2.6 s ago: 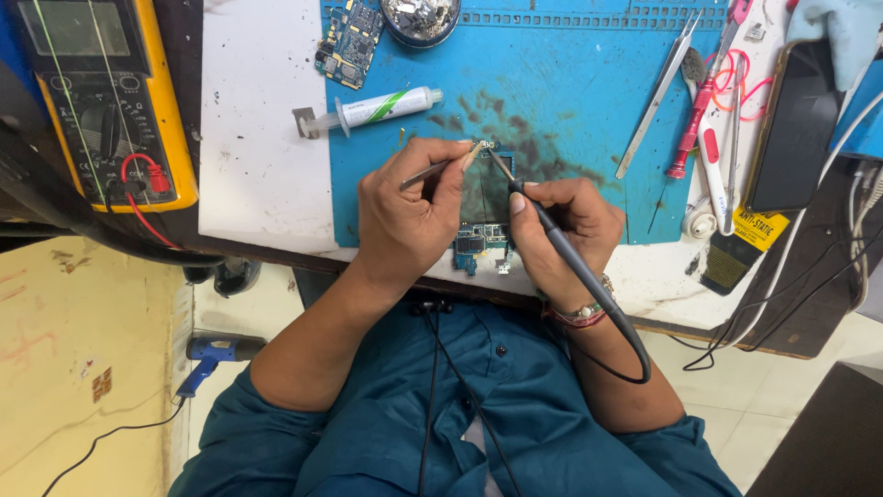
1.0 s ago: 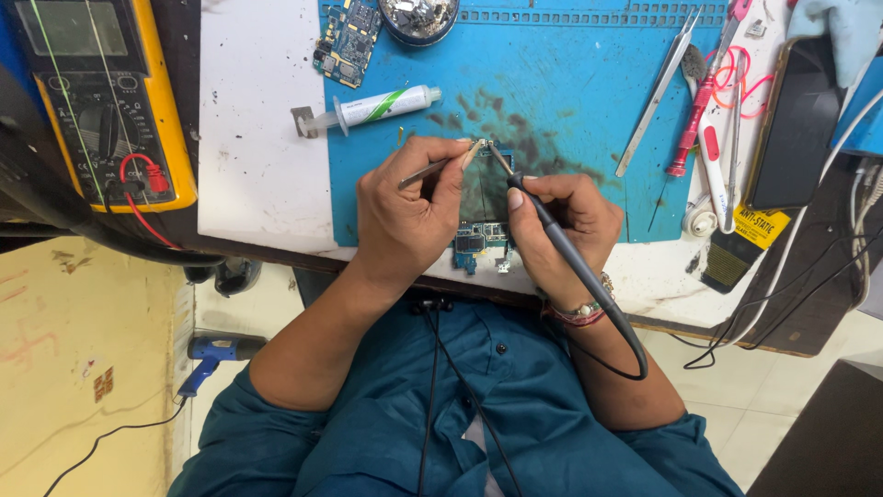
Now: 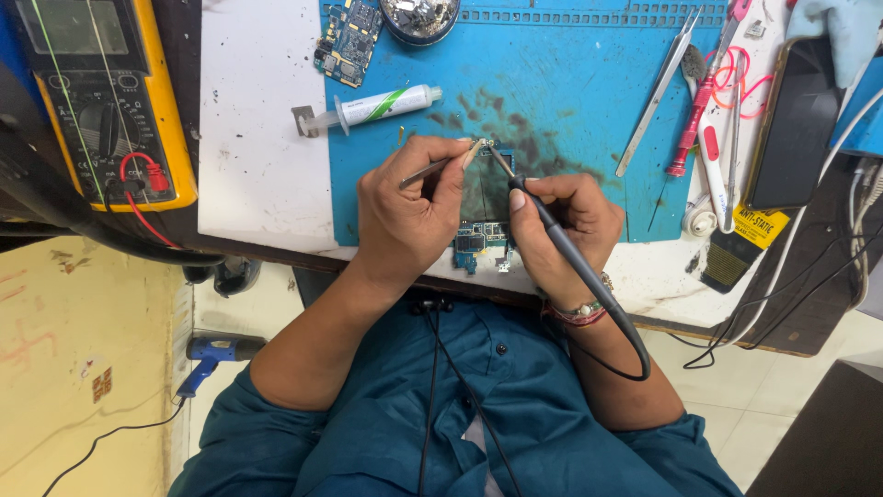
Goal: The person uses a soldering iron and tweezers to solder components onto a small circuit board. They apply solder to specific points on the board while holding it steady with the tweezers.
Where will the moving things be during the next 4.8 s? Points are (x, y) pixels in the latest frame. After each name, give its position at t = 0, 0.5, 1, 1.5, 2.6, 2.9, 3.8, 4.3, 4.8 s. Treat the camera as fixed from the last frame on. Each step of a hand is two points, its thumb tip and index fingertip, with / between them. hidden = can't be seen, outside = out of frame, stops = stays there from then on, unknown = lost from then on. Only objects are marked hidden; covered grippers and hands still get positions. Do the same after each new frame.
gray soldering iron: (561, 242) (562, 243) (561, 242) (560, 243) (574, 239) (520, 248) (540, 200) (611, 175) (520, 216)
curved metal tweezers: (433, 168) (433, 169) (433, 169) (433, 168) (431, 165) (427, 163) (380, 208) (404, 191) (395, 195)
teal C-shaped circuit board: (481, 236) (481, 236) (481, 236) (481, 236) (481, 236) (483, 232) (513, 159) (550, 144) (553, 137)
left hand: (466, 154)/(464, 145) (465, 154)/(463, 144) (466, 154)/(464, 144) (468, 153)/(463, 143) (464, 152)/(460, 144) (457, 151)/(452, 143) (419, 195)/(410, 180) (441, 178)/(437, 166) (434, 180)/(429, 170)
right hand: (520, 192)/(533, 187) (520, 195)/(532, 189) (517, 194)/(532, 190) (515, 193)/(529, 189) (533, 193)/(538, 176) (457, 255)/(521, 189) (492, 172)/(531, 121) (569, 145)/(623, 105) (478, 189)/(513, 149)

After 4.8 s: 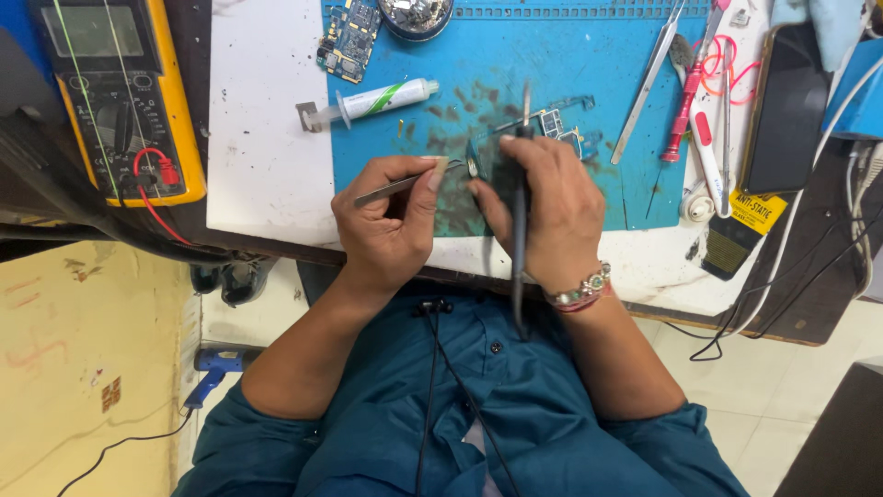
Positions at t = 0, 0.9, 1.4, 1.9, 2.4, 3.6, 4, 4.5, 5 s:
gray soldering iron: (520, 207) (552, 240) stops
curved metal tweezers: (399, 186) (416, 179) stops
right hand: (479, 182)/(513, 141) (509, 201)/(524, 200) stops

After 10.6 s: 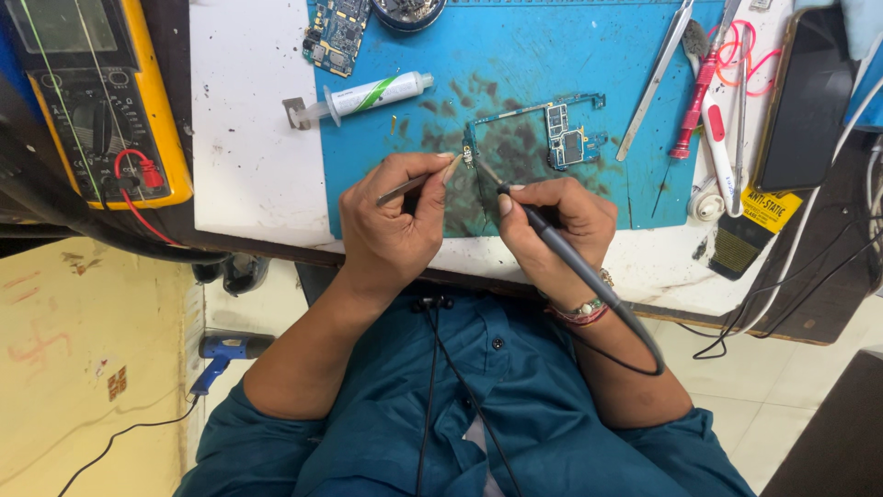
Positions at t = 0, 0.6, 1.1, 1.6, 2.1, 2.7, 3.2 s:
gray soldering iron: (552, 237) (551, 239) (550, 240) (552, 240) (553, 241) (553, 241) (590, 263)
right hand: (506, 196)/(520, 195) (505, 197)/(518, 195) (504, 198)/(518, 196) (504, 198)/(519, 197) (506, 199)/(520, 199) (506, 199)/(521, 200) (543, 209)/(554, 208)

